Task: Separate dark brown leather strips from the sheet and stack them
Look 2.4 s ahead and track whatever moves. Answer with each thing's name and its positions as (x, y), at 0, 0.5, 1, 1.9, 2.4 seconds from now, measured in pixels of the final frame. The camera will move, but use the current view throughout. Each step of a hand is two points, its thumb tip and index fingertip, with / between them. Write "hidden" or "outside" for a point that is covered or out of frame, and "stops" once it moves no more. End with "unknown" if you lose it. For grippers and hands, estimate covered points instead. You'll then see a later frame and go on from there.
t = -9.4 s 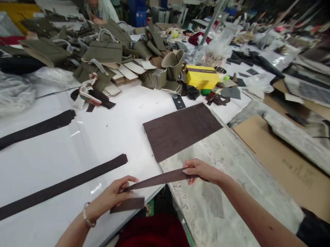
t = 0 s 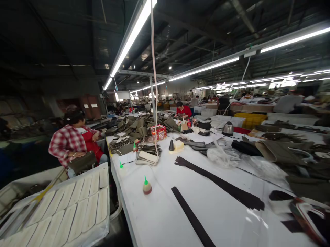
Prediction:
bundle of dark brown leather strips: (195, 221) outside outside outside outside

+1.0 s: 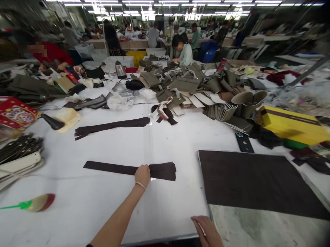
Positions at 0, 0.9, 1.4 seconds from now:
dark brown leather strip with white mark: hidden (156, 198) (164, 203)
left hand: (150, 168)/(149, 170) (157, 201)/(159, 197) (139, 198)/(144, 195)

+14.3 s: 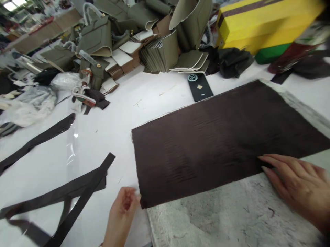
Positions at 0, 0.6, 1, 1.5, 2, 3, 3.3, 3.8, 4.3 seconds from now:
dark brown leather strip: (240, 174) (224, 173) stops
left hand: (138, 195)/(133, 195) (241, 215)/(245, 184) (237, 217)/(242, 184) (236, 219)/(239, 189) (232, 218)/(233, 187) (230, 226)/(234, 189) (183, 239)/(190, 204) (140, 226)/(147, 208) (111, 215)/(118, 209)
right hand: (262, 171)/(257, 157) (274, 167)/(262, 158) (254, 192)/(242, 166) (250, 197)/(239, 166) (281, 172)/(281, 147) (237, 196)/(235, 170) (235, 194)/(234, 169) (232, 196)/(228, 169) (183, 226)/(175, 200)

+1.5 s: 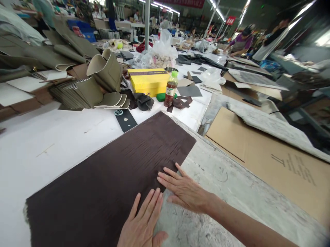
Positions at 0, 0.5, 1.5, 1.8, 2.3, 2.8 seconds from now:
left hand: (166, 232)/(163, 199) (165, 233)/(160, 200) (160, 246)/(157, 203) outside outside outside
right hand: (168, 202)/(157, 179) (181, 169)/(176, 153) (165, 206)/(156, 184) (164, 206)/(156, 184) (159, 211)/(151, 187) outside

